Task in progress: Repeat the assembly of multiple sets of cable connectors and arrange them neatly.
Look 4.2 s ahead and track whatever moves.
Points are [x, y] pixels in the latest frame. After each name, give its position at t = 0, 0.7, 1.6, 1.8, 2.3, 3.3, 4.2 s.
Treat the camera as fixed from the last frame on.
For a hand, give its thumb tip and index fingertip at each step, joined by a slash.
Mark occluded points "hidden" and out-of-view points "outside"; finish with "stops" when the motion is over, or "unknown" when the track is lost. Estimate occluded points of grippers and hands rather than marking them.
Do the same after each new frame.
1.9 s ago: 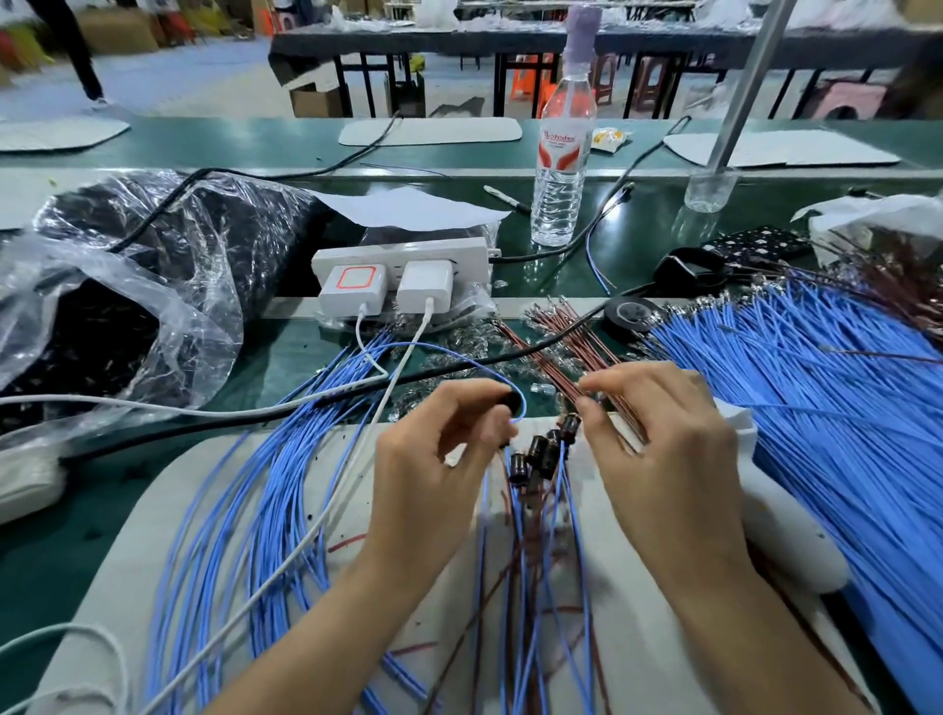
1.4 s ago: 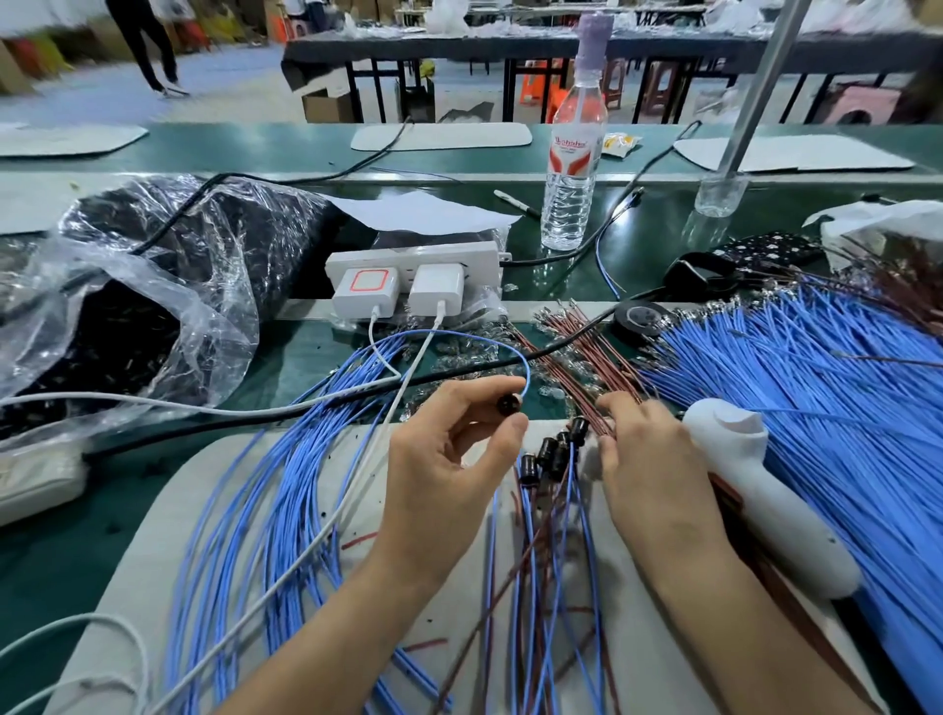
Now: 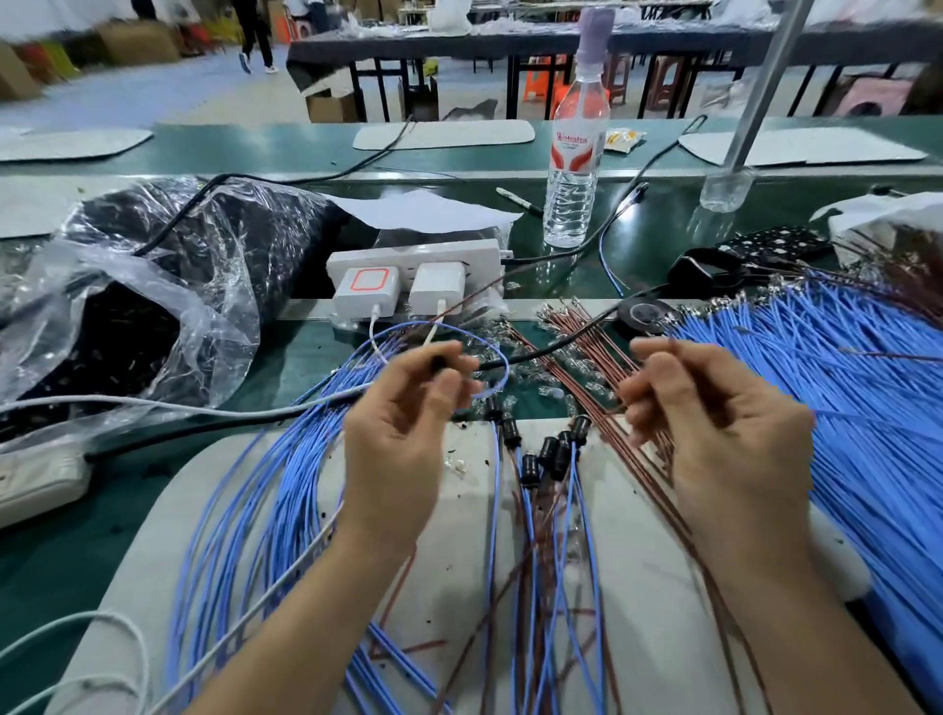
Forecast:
black connector socket: [441, 366] [534, 437] [523, 419] [526, 421] [527, 421] [530, 420] [550, 434]
blue wire: [454, 329] [455, 337] [460, 338] [473, 346] [504, 353] [465, 354] [464, 343]
brown wire: [567, 254] [567, 233] [454, 254] [467, 360] [471, 396] [534, 516] [546, 536]
left hand: [455, 369]/[457, 349] [545, 445]/[545, 416] [542, 439]/[524, 412] [543, 440]/[525, 414] [428, 368]/[426, 352] [541, 435]/[540, 408] [561, 443]/[555, 412]
right hand: [651, 354]/[633, 354] [625, 376]/[595, 382] [542, 429]/[520, 390] [534, 435]/[531, 420] [556, 550]/[597, 561] [516, 449]/[546, 465] [544, 452]/[570, 460]

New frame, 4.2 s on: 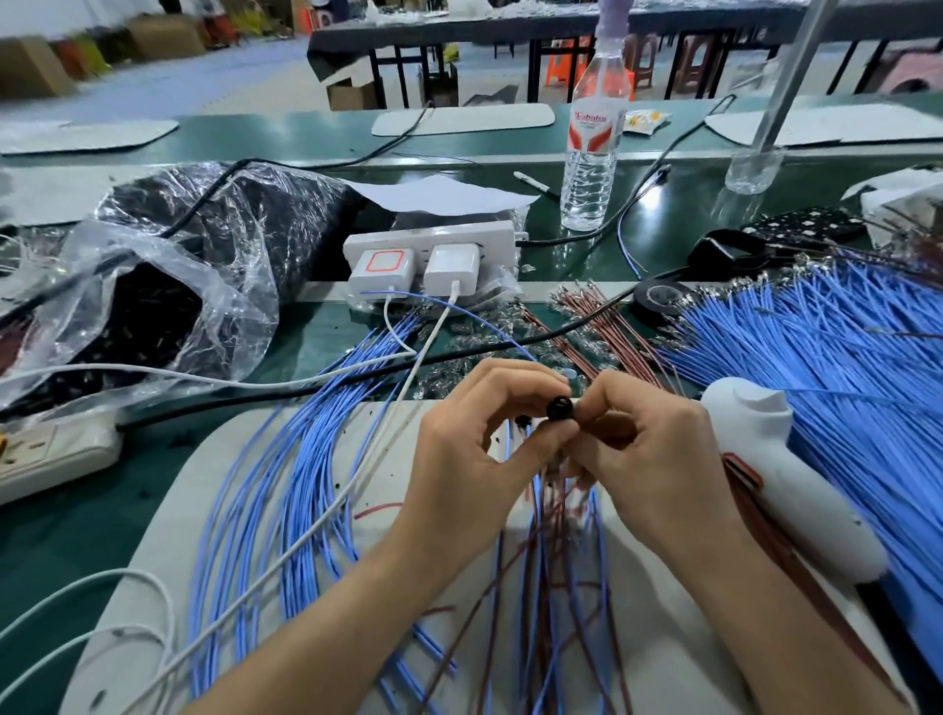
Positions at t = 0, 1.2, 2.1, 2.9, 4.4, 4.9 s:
black connector socket: [560, 408] [565, 419] [565, 420] [562, 416] [529, 388] [545, 406]
small clear bulb: hidden hidden hidden hidden [582, 348] [569, 384]
left hand: [570, 417]/[564, 385] [577, 425]/[574, 393] [573, 425]/[575, 389] [569, 420]/[569, 364] [537, 397]/[542, 369] [552, 418]/[557, 395]
right hand: [554, 429]/[579, 435] [542, 429]/[549, 422] [545, 429]/[542, 420] [534, 433]/[524, 415] [573, 359]/[587, 347] [578, 391]/[574, 371]

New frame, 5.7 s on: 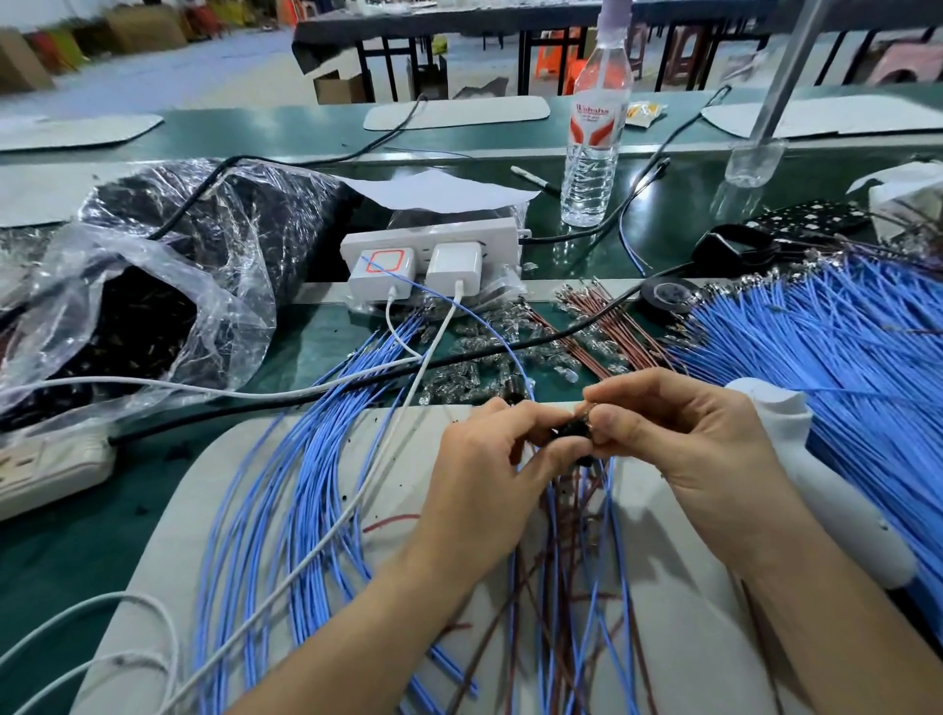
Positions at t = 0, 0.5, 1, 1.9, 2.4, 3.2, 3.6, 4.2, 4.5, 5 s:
black connector socket: [573, 427] [576, 438] [575, 438] [657, 383] [825, 326] [602, 439] [598, 433] [598, 433] [598, 433] hidden
blue wire: [489, 327] [483, 335] [490, 340] [491, 372] [640, 405] [636, 577] hidden hidden hidden hidden
brown wire: hidden hidden hidden [548, 453] [639, 415] [645, 583] hidden hidden hidden hidden
small clear bulb: [588, 417] [586, 423] [584, 429] [686, 378] [812, 304] hidden hidden hidden hidden hidden
blue wire: hidden hidden hidden hidden hidden hidden hidden [281, 503] [268, 529] [772, 493]
left hand: [585, 435]/[580, 408] [594, 450]/[582, 437] [593, 448]/[570, 441] [604, 447]/[595, 358] [551, 404]/[587, 394] outside/[678, 626] [380, 422]/[389, 414] [339, 392]/[345, 394] [357, 408]/[398, 398] [580, 446]/[650, 411]
right hand: [597, 419]/[585, 395] [598, 440]/[594, 426] [601, 446]/[583, 429] [729, 363]/[624, 382] [850, 302]/[808, 302] [558, 422]/[593, 404] [558, 426]/[583, 400] [569, 431]/[580, 400] [567, 419]/[581, 390] [624, 388]/[557, 415]

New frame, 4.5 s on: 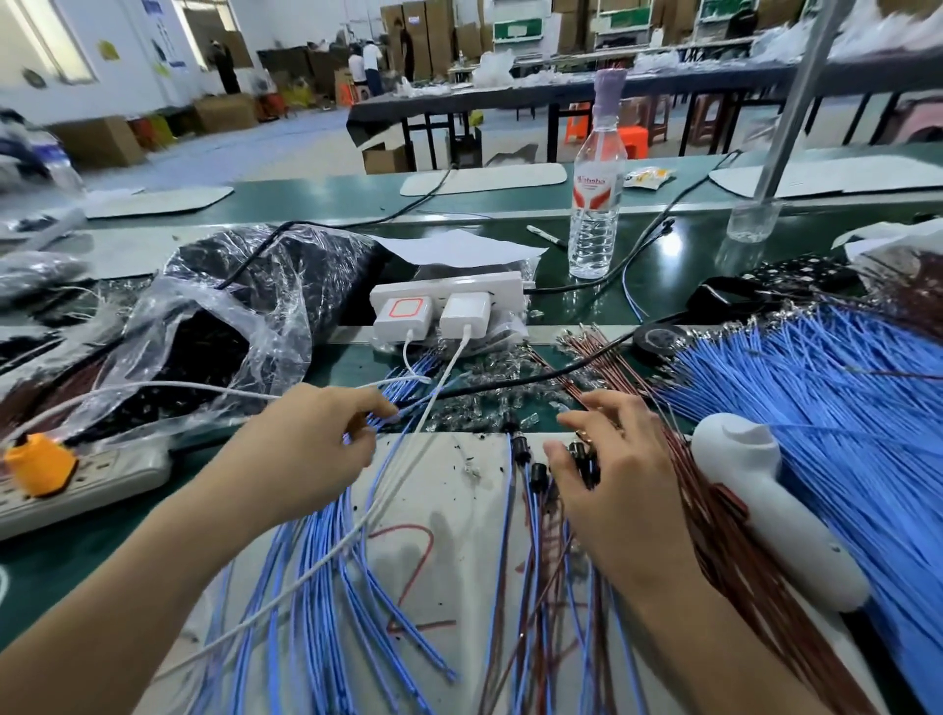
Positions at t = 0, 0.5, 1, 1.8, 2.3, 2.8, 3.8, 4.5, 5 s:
blue wire: [287, 523] [704, 503] [732, 435] [711, 413] [711, 424] [682, 429] [725, 425] [693, 412] [666, 418]
white charging cable: [228, 391] [228, 391] [228, 391] [228, 391] [228, 391] [205, 400] [242, 397] stops
left hand: [368, 427]/[402, 419] [543, 458]/[596, 428] [512, 420]/[526, 408] [479, 424]/[517, 403] [538, 451]/[536, 428] [273, 433]/[289, 434] [415, 502]/[423, 492] [529, 441]/[542, 412] [529, 439]/[546, 416]
right hand: [548, 443]/[563, 419] [586, 413]/[533, 436] [683, 381]/[652, 369] [645, 393]/[654, 387] [632, 407]/[633, 398] [639, 406]/[622, 402] [625, 412]/[614, 407] [664, 395]/[614, 398] [645, 403]/[597, 400]

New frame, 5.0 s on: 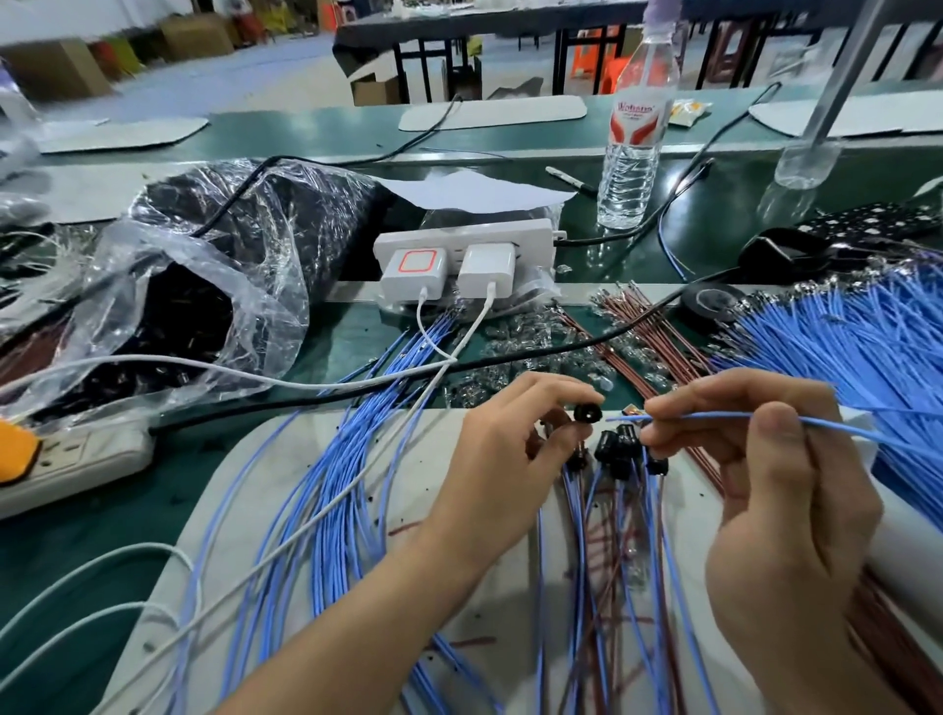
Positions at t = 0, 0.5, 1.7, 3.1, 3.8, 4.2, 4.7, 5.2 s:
blue wire: [810, 422] [807, 428] [788, 449] [438, 357] [440, 353] [438, 353] [443, 357] [458, 358]
black connector socket: [586, 413] [599, 425] [623, 432] [623, 431] [630, 445] [627, 449] [629, 456] [599, 415]
left hand: [579, 424]/[601, 398] [590, 431]/[610, 407] [605, 444]/[600, 429] [604, 432]/[614, 418] [614, 442]/[613, 434] [611, 443]/[601, 442] [596, 441]/[581, 452] [613, 428]/[614, 397]
right hand: [774, 398]/[704, 392] [738, 404]/[676, 395] [650, 408]/[594, 381] [609, 432]/[632, 413] [601, 439]/[641, 433] [595, 445]/[647, 447] [595, 439]/[634, 452] [632, 402]/[651, 416]

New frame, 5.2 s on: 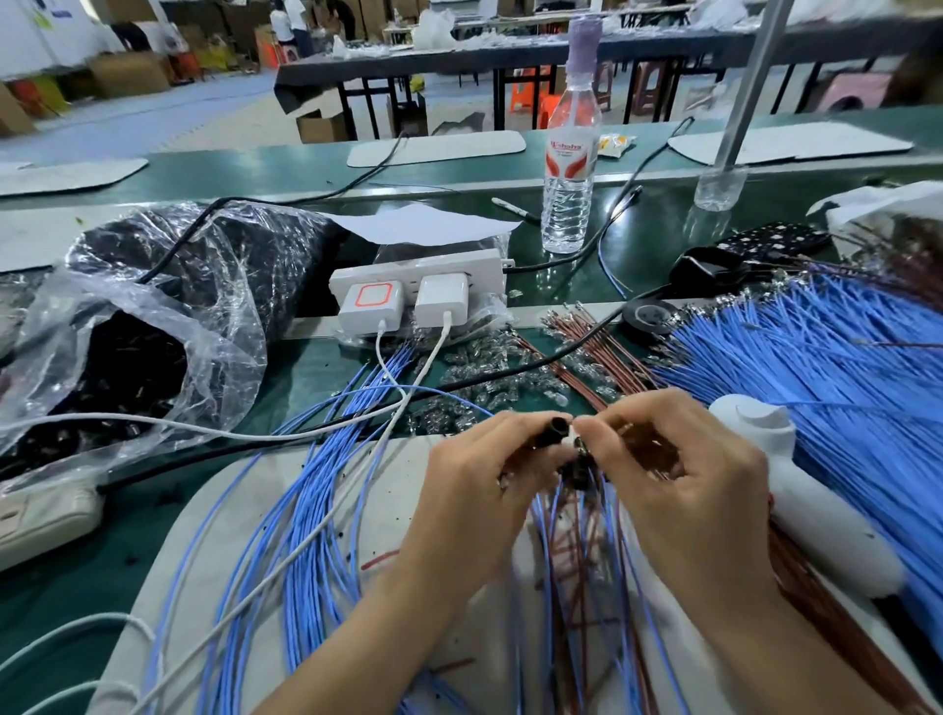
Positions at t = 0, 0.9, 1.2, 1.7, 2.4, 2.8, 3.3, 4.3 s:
blue wire: [417, 388] [391, 390] [381, 386] [336, 397] [377, 389] [378, 390] [379, 389] [369, 390]
black connector socket: [553, 431] [529, 417] [520, 409] [457, 379] [545, 440] [548, 446] [547, 446] [531, 441]
brown wire: hidden hidden hidden [658, 464] [804, 356] [798, 352] [799, 346] [764, 420]
left hand: [565, 441]/[565, 412] [548, 425]/[549, 413] [535, 414]/[551, 388] [476, 382]/[480, 355] [554, 453]/[568, 424] [555, 460]/[570, 428] [560, 459]/[564, 427] [554, 444]/[542, 429]
right hand: [578, 416]/[597, 427] [656, 412]/[657, 386] [546, 457]/[547, 439] [712, 356]/[693, 361] [745, 360]/[716, 373] [716, 365]/[688, 381] [699, 362]/[671, 380] [633, 404]/[599, 398]

